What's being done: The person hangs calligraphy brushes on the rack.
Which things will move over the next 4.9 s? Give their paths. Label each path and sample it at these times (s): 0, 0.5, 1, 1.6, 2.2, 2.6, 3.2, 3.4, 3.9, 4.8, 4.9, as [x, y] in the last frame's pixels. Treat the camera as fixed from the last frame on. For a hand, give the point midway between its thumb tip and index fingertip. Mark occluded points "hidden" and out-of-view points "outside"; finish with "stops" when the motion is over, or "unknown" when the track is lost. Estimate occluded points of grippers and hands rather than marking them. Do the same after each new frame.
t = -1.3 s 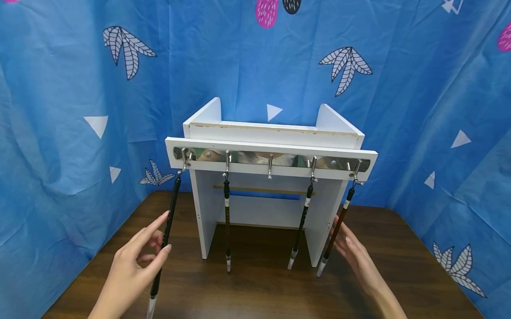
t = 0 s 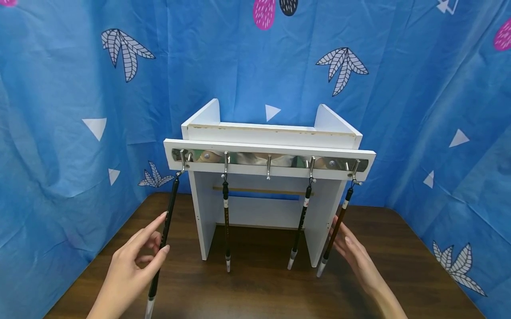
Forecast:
black calligraphy brush: [164, 240] [162, 240] [162, 240] [162, 239] [162, 238] [163, 239] [167, 238] [168, 237] [170, 235] [178, 228] [178, 228]

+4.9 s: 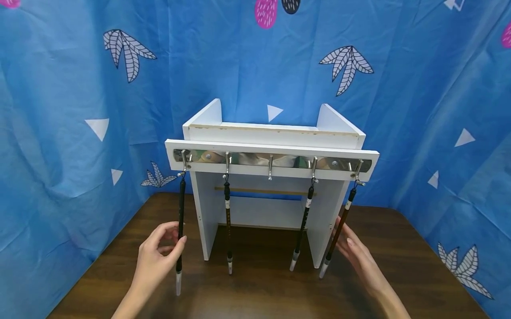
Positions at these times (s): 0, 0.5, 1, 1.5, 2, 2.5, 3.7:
black calligraphy brush: [180, 229] [184, 223] [188, 221] stops
left hand: [179, 235] [184, 234] [188, 237] [191, 239] [193, 244] [194, 245] unknown

